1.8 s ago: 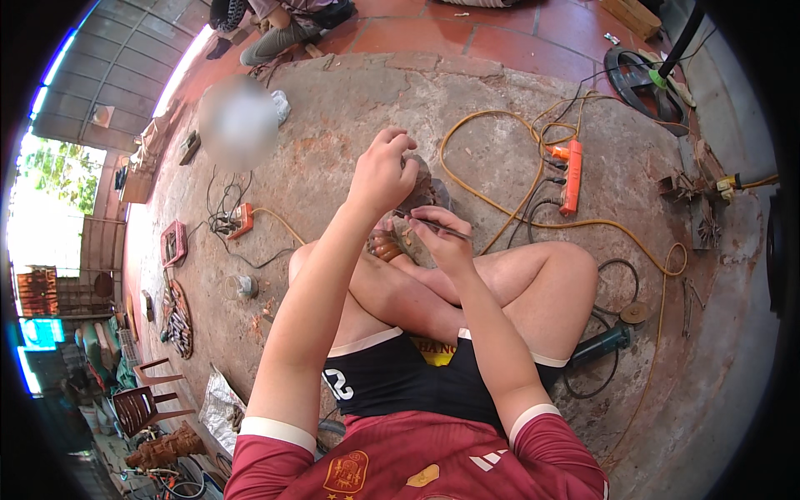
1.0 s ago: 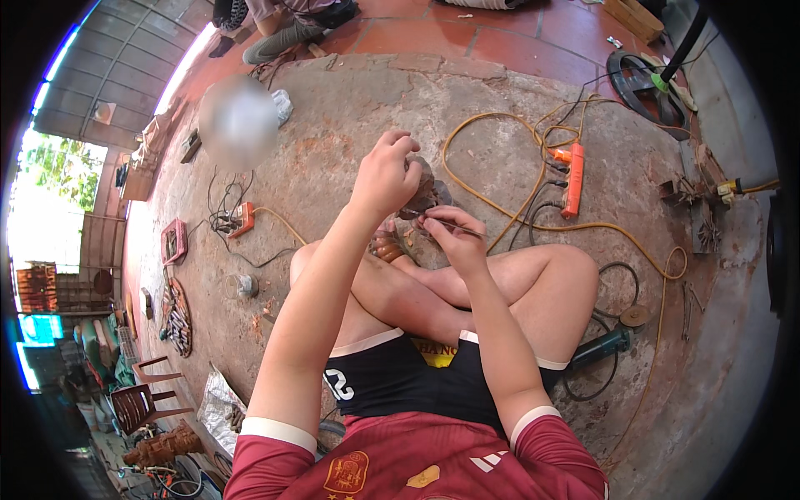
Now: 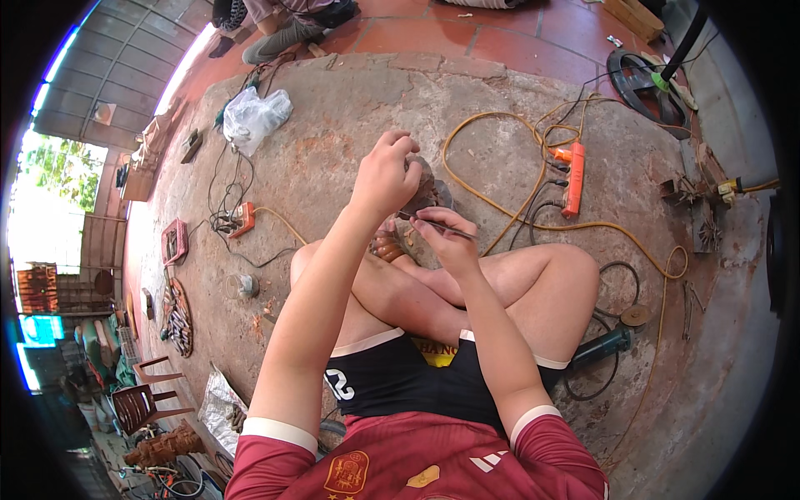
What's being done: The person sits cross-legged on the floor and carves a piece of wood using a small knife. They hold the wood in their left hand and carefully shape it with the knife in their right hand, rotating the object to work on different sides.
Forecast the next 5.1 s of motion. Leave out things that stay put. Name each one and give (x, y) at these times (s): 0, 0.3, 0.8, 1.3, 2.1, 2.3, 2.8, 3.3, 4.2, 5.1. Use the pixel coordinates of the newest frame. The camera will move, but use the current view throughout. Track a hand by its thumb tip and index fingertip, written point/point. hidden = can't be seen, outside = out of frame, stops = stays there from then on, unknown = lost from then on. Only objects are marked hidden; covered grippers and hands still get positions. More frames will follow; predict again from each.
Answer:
dark wooden carving: (424, 190) (424, 188) (424, 189) (423, 190) (436, 209) (444, 210) (445, 212) stops
flat steel carving knife: (438, 225) (440, 223) (437, 223) (435, 226) (482, 210) (503, 210) (520, 211) (509, 213) (485, 240) (495, 213)
right hand: (418, 225)/(419, 217) (421, 223)/(421, 215) (418, 224)/(419, 217) (420, 226)/(420, 219) (467, 201)/(468, 196) (487, 197)/(488, 192) (507, 198)/(507, 194) (492, 202)/(496, 193) (462, 224)/(471, 218) (478, 211)/(478, 203)

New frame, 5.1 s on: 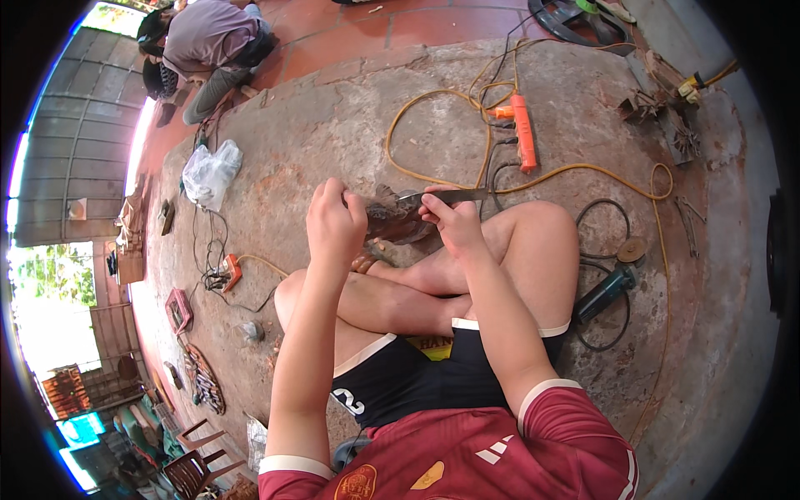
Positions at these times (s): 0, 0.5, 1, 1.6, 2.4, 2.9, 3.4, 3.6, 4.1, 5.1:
dark wooden carving: (391, 217) (392, 216) (394, 216) (393, 219) (400, 231) (402, 232) (403, 229) (404, 228) (401, 235) (398, 236)
left hand: (347, 193)/(344, 195) (347, 192)/(344, 195) (347, 192)/(345, 195) (355, 199)/(351, 201) (370, 227)/(365, 227) (379, 238)/(373, 238) unknown
right hand: (425, 200)/(424, 191) (426, 200)/(425, 192) (421, 192)/(421, 184) (416, 194)/(415, 187) (422, 201)/(421, 196) (423, 197)/(422, 192) (425, 199)/(423, 193) (426, 191)/(425, 186) (415, 208)/(414, 204) (411, 213)/(409, 208)

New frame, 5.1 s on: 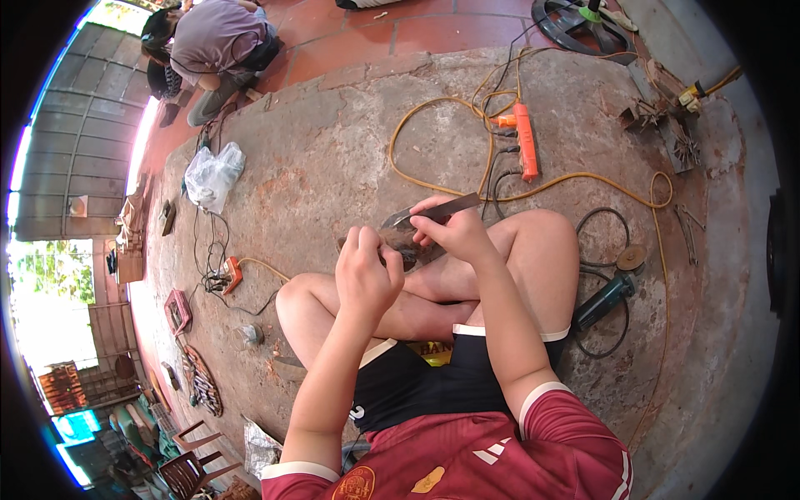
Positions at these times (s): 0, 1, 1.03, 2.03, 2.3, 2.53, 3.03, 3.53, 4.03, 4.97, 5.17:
flat steel carving knife: (439, 210) (437, 221) (437, 221) (446, 208) (442, 211) (450, 211) (434, 224) (458, 205) (459, 216) stops
left hand: (384, 247)/(379, 247) (389, 253)/(383, 253) (389, 253)/(383, 253) (384, 246)/(377, 248) (386, 248)/(378, 249) (385, 248)/(379, 250) (385, 247)/(379, 247) (384, 245)/(377, 247) (376, 235)/(369, 236) (370, 228)/(362, 228) (371, 229)/(365, 230)
right hand: (414, 219)/(412, 215) (415, 226)/(414, 223) (415, 225)/(414, 223) (424, 219)/(422, 212) (422, 222)/(420, 217) (423, 216)/(421, 211) (416, 225)/(414, 221) (432, 212)/(430, 209) (437, 214)/(435, 210) (440, 206)/(438, 202) (436, 207)/(435, 203)

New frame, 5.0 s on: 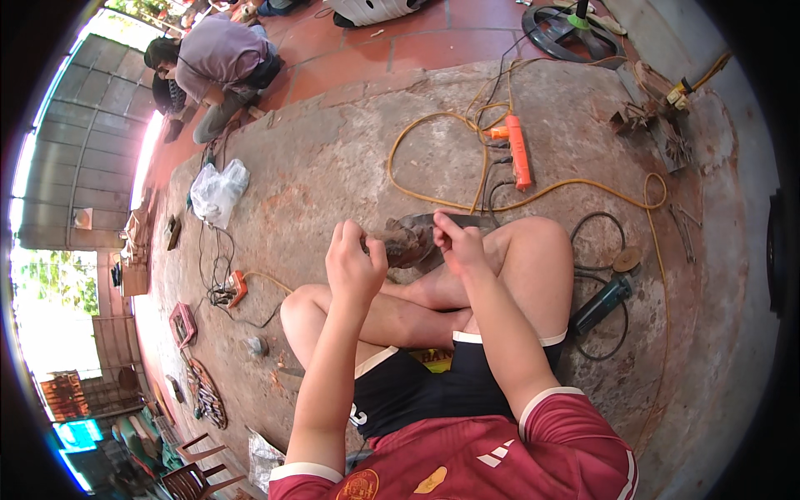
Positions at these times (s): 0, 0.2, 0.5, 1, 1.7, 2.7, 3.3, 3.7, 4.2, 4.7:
dark wooden carving: (404, 241) (404, 243) (403, 243) (404, 251) (404, 255) (403, 249) (406, 261) (408, 259) (402, 259) (401, 257)
flat steel carving knife: (455, 221) (452, 222) (449, 219) (442, 226) (443, 228) (447, 223) (446, 242) (459, 232) (445, 255) (442, 256)
left hand: (369, 238)/(362, 239) (371, 240)/(364, 240) (372, 241)/(366, 242) (382, 255)/(375, 257) (388, 262)/(382, 266) (387, 260)/(379, 262) (401, 274)/(393, 274) stops
right hand: (436, 217)/(435, 213) (433, 218)/(432, 215) (428, 219)/(427, 216) (425, 228)/(425, 225) (426, 232)/(426, 229) (424, 227)/(423, 222) (422, 251)/(424, 243) (430, 237)/(432, 235) (418, 254)/(424, 250) (419, 251)/(424, 247)

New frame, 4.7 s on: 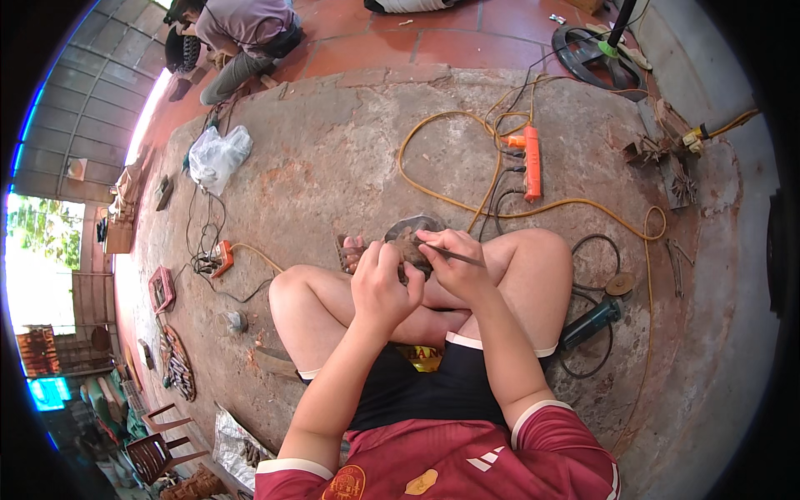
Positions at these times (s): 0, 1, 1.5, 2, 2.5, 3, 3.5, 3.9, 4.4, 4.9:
dark wooden carving: (409, 249) (413, 250) (416, 249) (420, 251) (419, 254) (417, 252) (385, 242) (380, 256) stops
flat steel carving knife: (449, 254) (454, 244) (462, 242) (470, 230) (474, 231) (468, 230) (456, 224) (436, 238) stops
left hand: (406, 264)/(398, 264) (407, 265)/(398, 265) (406, 264)/(397, 264) (408, 268)/(400, 267) (410, 271)/(401, 269) (407, 266)/(399, 264) (348, 243)/(344, 242) (358, 261)/(354, 260) stops
right hand: (427, 245)/(432, 242) (428, 241)/(438, 245) (431, 234)/(438, 237) (439, 225)/(440, 234) (445, 222)/(446, 236) (447, 220)/(448, 233) (433, 226)/(435, 230) (412, 241)/(418, 245) (411, 242)/(413, 247) (414, 239)/(411, 242)

